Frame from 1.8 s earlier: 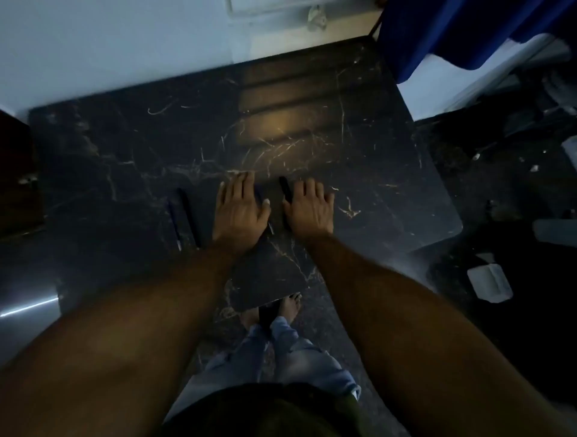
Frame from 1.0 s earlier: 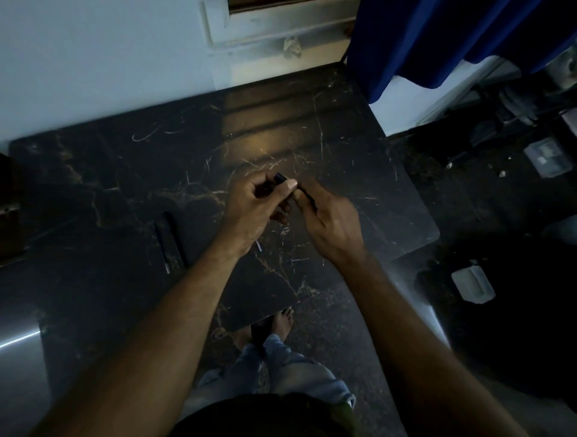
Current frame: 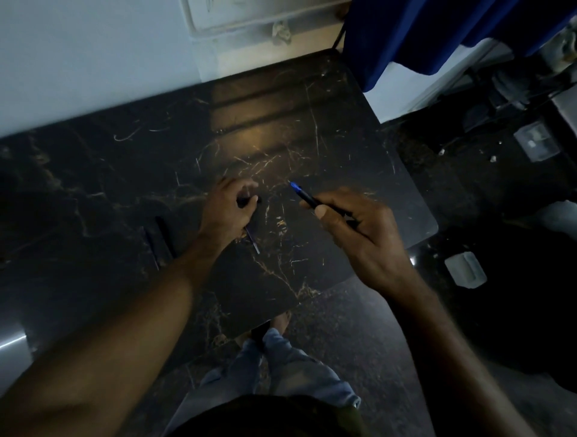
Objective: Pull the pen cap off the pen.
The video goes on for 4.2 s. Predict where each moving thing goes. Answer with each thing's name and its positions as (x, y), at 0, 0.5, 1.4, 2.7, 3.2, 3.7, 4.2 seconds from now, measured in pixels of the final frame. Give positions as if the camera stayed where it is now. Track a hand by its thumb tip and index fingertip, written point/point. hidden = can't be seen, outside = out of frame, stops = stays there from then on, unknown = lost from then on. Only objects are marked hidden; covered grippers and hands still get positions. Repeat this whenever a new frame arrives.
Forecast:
black pen barrel: (330, 209) (360, 163) (379, 159) (390, 161) (374, 158) (366, 175) (369, 200)
blue-tipped pen grip section: (301, 192) (302, 137) (317, 137) (337, 138) (322, 137) (312, 151) (310, 161)
left hand: (254, 197)/(253, 185) (307, 147)/(320, 122) (320, 140)/(323, 146) (346, 135)/(341, 155) (331, 128)/(324, 153) (324, 138)/(317, 169) (325, 169)/(331, 172)
right hand: (320, 204)/(308, 207) (340, 155)/(323, 139) (355, 155)/(349, 138) (369, 152)/(363, 138) (353, 152)/(350, 137) (345, 170)/(342, 156) (347, 195)/(347, 183)

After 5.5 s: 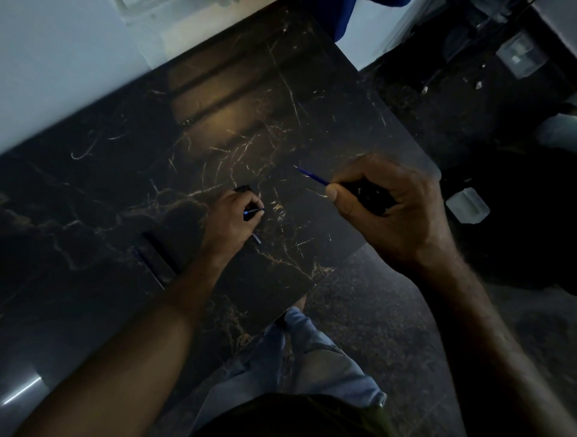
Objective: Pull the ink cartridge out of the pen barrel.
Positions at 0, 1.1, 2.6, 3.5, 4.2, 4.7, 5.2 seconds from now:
black pen barrel: (366, 194) (361, 177) (353, 178) (335, 196) (343, 188) (348, 182) (350, 187)
blue ink cartridge: (314, 177) (305, 157) (258, 195) (265, 199) stops
blue ink cartridge: (255, 237) (255, 237) (255, 237) (244, 225) (236, 221) (274, 234) (266, 225)
left hand: (261, 214)/(258, 207) (306, 160)/(314, 151) (244, 201)/(245, 189) (244, 202)/(235, 221) (236, 213)/(234, 230) (266, 233)/(269, 235) (254, 220)/(253, 225)
right hand: (334, 184)/(338, 191) (324, 170)/(324, 170) (319, 174)/(318, 169) (306, 194)/(299, 185) (323, 188)/(312, 180) (329, 182)/(316, 176) (330, 186)/(317, 179)

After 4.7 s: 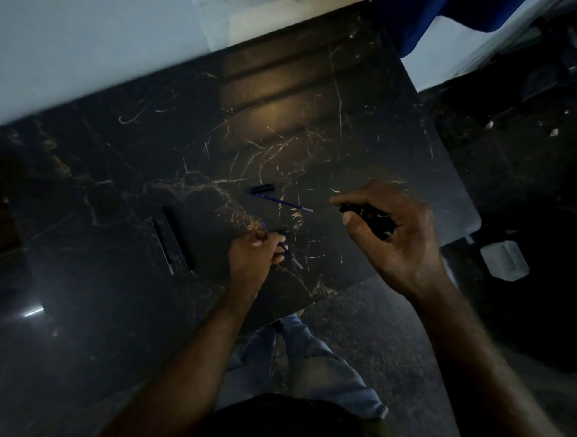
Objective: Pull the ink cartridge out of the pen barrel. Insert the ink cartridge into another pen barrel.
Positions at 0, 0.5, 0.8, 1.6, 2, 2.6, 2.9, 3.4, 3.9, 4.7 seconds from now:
black pen barrel: (370, 215) (371, 221) (368, 226) (359, 235) (357, 241) (387, 227) (395, 230) (400, 223) (372, 194) (363, 221)
blue-tipped pen grip section: (280, 232) (280, 232) (280, 232) (280, 232) hidden hidden hidden hidden hidden (271, 221)
blue ink cartridge: (282, 244) (276, 233) (275, 231) (271, 240) (270, 228) (289, 169) (295, 172) (311, 172) (326, 173) (319, 194)
left hand: (278, 237)/(280, 241) (270, 221)/(267, 227) (267, 218)/(266, 224) (261, 229)/(269, 233) (255, 218)/(269, 220) (271, 149)/(283, 155) (277, 151)/(287, 154) (295, 154)/(304, 149) (304, 162)/(317, 157) (275, 224)/(272, 217)
right hand: (349, 210)/(338, 199) (350, 215)/(338, 203) (351, 220)/(335, 205) (337, 231)/(330, 211) (337, 236)/(329, 218) (364, 223)/(362, 201) (371, 224)/(368, 202) (372, 221)/(372, 195) (342, 193)/(349, 172) (337, 217)/(341, 205)

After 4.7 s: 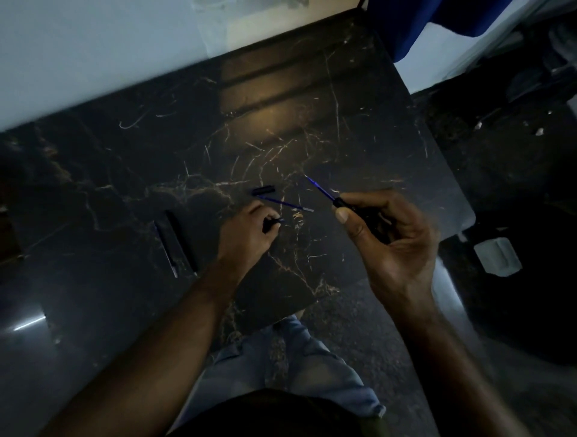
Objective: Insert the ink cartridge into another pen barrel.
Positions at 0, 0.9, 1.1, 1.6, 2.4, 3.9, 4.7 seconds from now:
black pen barrel: (368, 215) (395, 206) (390, 210) (350, 225) (333, 181) (345, 114) (342, 111)
blue-tipped pen grip section: (273, 222) (290, 160) (290, 163) (280, 207) (260, 169) (273, 87) (263, 97)
blue ink cartridge: (325, 191) (341, 177) (337, 181) hidden hidden hidden hidden
left hand: (277, 225)/(274, 217) (301, 167)/(311, 156) (302, 169)/(312, 161) (306, 211)/(307, 213) (277, 171)/(284, 169) (291, 97)/(301, 92) (279, 106)/(290, 98)
right hand: (343, 213)/(346, 201) (369, 202)/(371, 187) (361, 209)/(365, 194) (331, 224)/(325, 208) (335, 178)/(336, 182) (345, 104)/(328, 116) (341, 122)/(341, 108)

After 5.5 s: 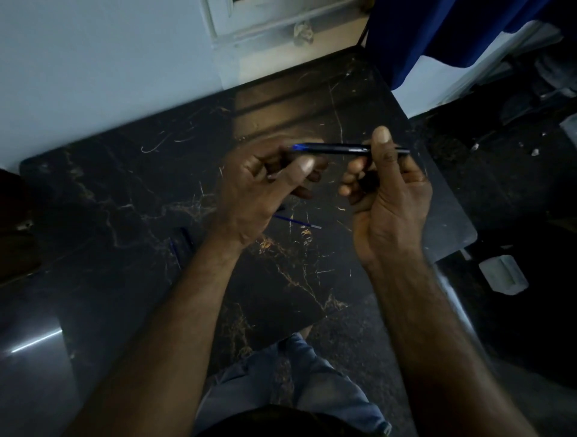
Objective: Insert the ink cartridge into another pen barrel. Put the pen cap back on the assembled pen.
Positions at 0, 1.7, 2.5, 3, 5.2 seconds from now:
black pen barrel: (365, 150) (385, 137) (308, 207) (304, 207) hidden
black pen cap: hidden (293, 139) (279, 191) (287, 195) hidden
black pen barrel: (188, 241) (188, 241) (188, 241) (188, 241) (188, 196)
black pen cap: (185, 233) (185, 233) (185, 233) (185, 233) (172, 218)
left hand: (303, 159)/(311, 148) (307, 144)/(307, 125) (272, 200)/(275, 193) (230, 248)/(239, 246) (175, 221)/(170, 211)
right hand: (375, 136)/(367, 149) (409, 128)/(386, 134) (310, 209)/(308, 210) (308, 213)/(315, 207) (174, 193)/(134, 195)

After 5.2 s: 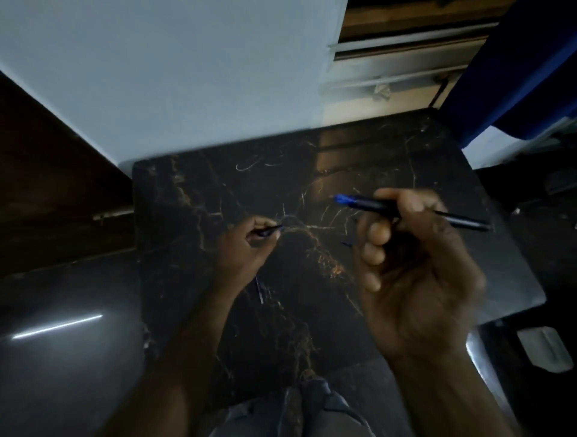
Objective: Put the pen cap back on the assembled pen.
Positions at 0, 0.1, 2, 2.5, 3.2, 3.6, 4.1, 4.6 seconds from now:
black pen barrel: (428, 215) (407, 233) (425, 201) (439, 178) (427, 178) (420, 180) (432, 194) (442, 204)
black pen cap: (267, 232) (266, 246) hidden hidden hidden hidden hidden (301, 245)
blue-tipped pen grip section: (355, 202) (340, 223) (342, 185) (353, 169) (348, 178) (341, 179) (335, 176) (272, 177)
left hand: (279, 234)/(277, 225) (273, 251)/(270, 242) (354, 184)/(359, 166) (346, 178)/(341, 151) (343, 170)/(353, 164) (344, 171)/(345, 159) (330, 163)/(331, 174) (257, 169)/(265, 168)
right hand: (391, 211)/(377, 208) (387, 225)/(363, 223) (386, 195)/(381, 198) (417, 174)/(399, 170) (399, 177)/(393, 177) (394, 175)/(382, 179) (395, 182)/(388, 185) (399, 194)/(387, 186)

